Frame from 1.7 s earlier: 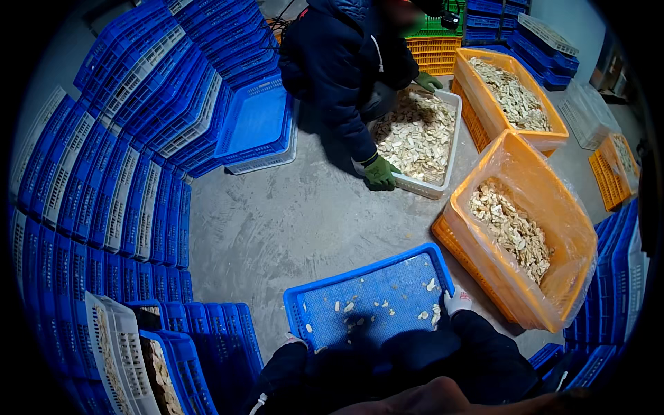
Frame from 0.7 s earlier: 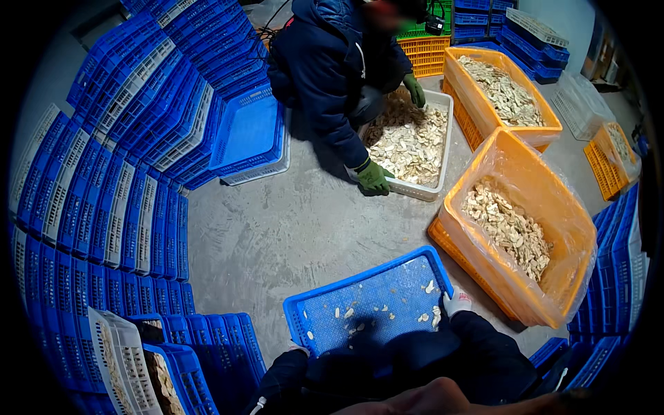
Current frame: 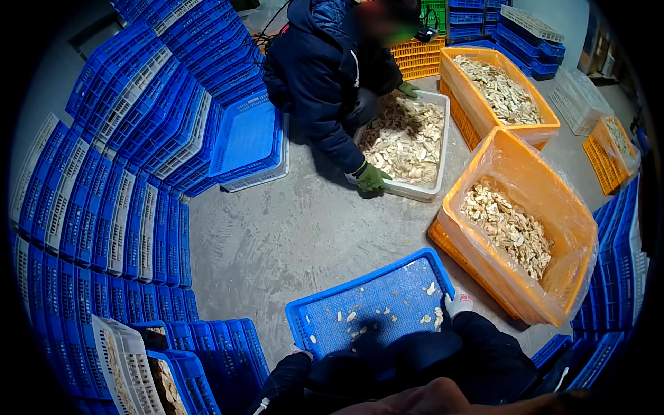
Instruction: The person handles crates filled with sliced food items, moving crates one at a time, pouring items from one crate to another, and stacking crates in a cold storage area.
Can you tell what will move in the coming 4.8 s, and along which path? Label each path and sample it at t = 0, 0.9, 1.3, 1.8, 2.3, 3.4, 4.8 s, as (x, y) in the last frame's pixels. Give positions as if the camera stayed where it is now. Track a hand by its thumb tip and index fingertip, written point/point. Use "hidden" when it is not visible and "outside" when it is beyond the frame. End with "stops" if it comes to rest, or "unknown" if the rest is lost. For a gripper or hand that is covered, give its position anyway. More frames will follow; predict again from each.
right hand: (446, 295)/(453, 291) (447, 295)/(453, 293) (448, 295)/(453, 293) (452, 294)/(457, 291) (446, 289)/(452, 284) (432, 320)/(436, 309) (424, 325)/(429, 317)

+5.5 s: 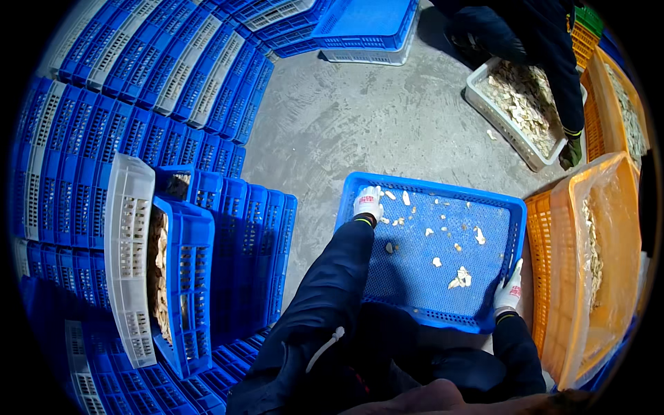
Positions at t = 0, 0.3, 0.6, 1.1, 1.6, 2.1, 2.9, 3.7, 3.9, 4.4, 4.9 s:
left hand: (380, 205)/(379, 189) (380, 209)/(380, 197) (395, 220)/(398, 211) (405, 186)/(409, 171) (356, 240)/(360, 225) (349, 236)/(354, 221) (357, 237)/(362, 223) (345, 249)/(347, 239) (353, 266)/(352, 259) (370, 261)/(373, 250) (342, 255)/(335, 245)
right hand: (507, 280)/(523, 259) (506, 278)/(521, 258) (505, 280)/(521, 258) (506, 280)/(522, 258) (507, 278)/(521, 258) (507, 279)/(522, 258) (506, 279)/(521, 258) (505, 277)/(519, 257) (509, 277)/(523, 258) (506, 277)/(522, 256) (519, 270)/(534, 253)

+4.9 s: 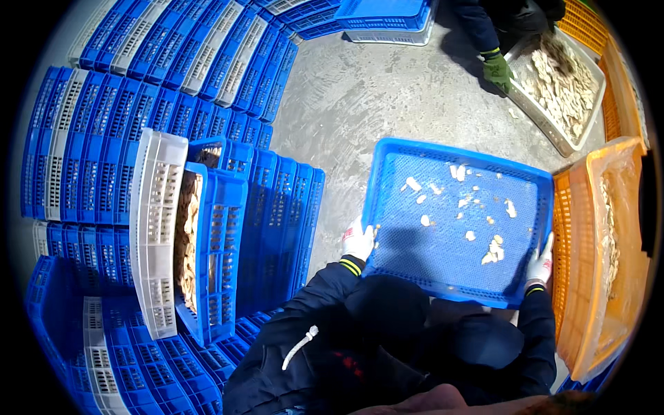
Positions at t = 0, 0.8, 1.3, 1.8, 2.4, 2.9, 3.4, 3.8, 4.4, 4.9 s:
blue perforated plastic tray: (459, 220) (447, 216) (444, 210) (451, 198) (384, 366) (583, 369) hidden hidden hidden hidden
translucent mesh liner sheet: (459, 220) (441, 217) (440, 212) (453, 201) hidden hidden (630, 250) (619, 241) hidden hidden
left hand: (364, 230)/(357, 221) (354, 225)/(353, 210) (337, 220)/(331, 209) (346, 204)/(339, 193) (31, 214)/(52, 153) unknown
right hand: (537, 249)/(551, 231) (544, 255)/(561, 239) (548, 243)/(567, 224) (538, 238)/(552, 225) (577, 337)/(589, 319) (591, 351)/(591, 340) (560, 361)/(571, 331) (573, 319)/(565, 320) unknown

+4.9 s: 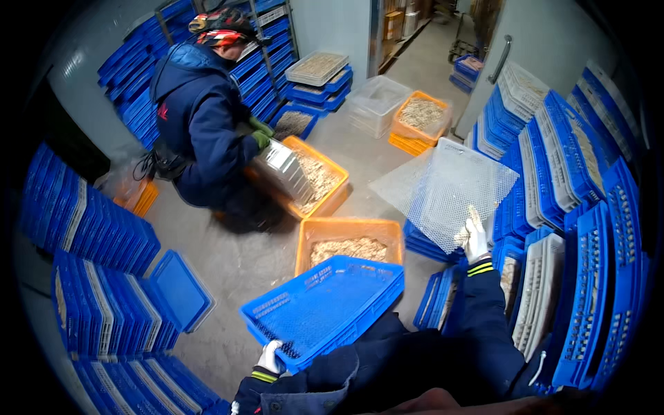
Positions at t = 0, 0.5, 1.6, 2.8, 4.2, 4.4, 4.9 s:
blue perforated plastic tray: (325, 309) (346, 291) (363, 271) (322, 296) (460, 188) (463, 186) (462, 192)
translucent mesh liner sheet: (444, 192) (473, 195) (462, 196) (462, 196) hidden hidden hidden
left hand: (282, 344)/(289, 343) (299, 319)/(300, 319) (315, 341)/(310, 323) (256, 335)/(259, 326) (300, 359)/(301, 357) (303, 350)/(299, 347) (306, 344)/(304, 342)
right hand: (470, 221)/(469, 207) (460, 224)/(456, 225) (410, 247)/(409, 250) (406, 271)/(406, 273) (438, 229)/(445, 230) (446, 223)/(454, 224) (457, 225)/(449, 231)

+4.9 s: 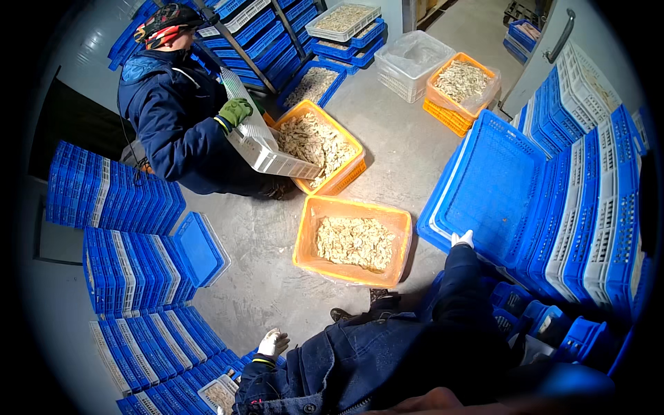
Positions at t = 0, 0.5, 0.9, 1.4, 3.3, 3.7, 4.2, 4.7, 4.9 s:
stack of blue and white crates of sliced food: (154, 348) (154, 348) (154, 348) (154, 348) (154, 348) (126, 350) (135, 346) stops
left hand: (279, 331)/(280, 327) (280, 331)/(282, 330) (303, 334)/(302, 328) (319, 353)/(312, 352) (131, 378)/(126, 380) (126, 372)/(121, 374) (128, 376)/(124, 383) stops
right hand: (473, 231)/(465, 233) (425, 251)/(417, 257) (355, 220)/(357, 228) (317, 252)/(325, 254) (173, 291)/(177, 290) (150, 308)/(149, 301) (159, 311)/(156, 307) (161, 308)/(159, 309) (164, 307)/(161, 306)

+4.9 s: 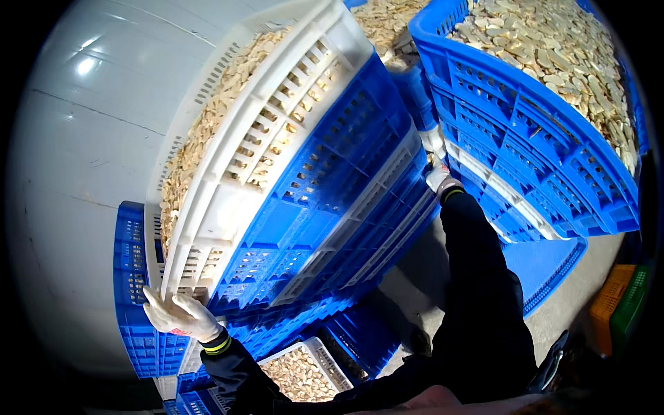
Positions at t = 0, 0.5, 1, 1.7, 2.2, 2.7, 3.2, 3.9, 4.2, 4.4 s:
stack of blue and white crates of sliced food: (316, 197) (317, 217) (325, 248) (343, 229) (350, 236) (354, 241) (353, 251) (363, 257) (380, 276) (385, 288)
left hand: (173, 297)/(144, 288) (235, 334)/(207, 340) (350, 299)/(345, 296) (363, 291)/(358, 287) (362, 289)/(359, 283) (363, 283)/(356, 280) (367, 291)/(367, 288) (369, 294)/(368, 292) (379, 311)/(376, 306) (378, 319)/(374, 315)
right hand: (427, 173)/(424, 159) (432, 181)/(429, 177) (432, 203)/(434, 191) (438, 206)/(438, 204) (438, 208)/(436, 203) (438, 207)/(439, 200) (439, 205)/(437, 198) (454, 212)/(452, 210) (470, 233)/(469, 234) (475, 250)/(473, 249)

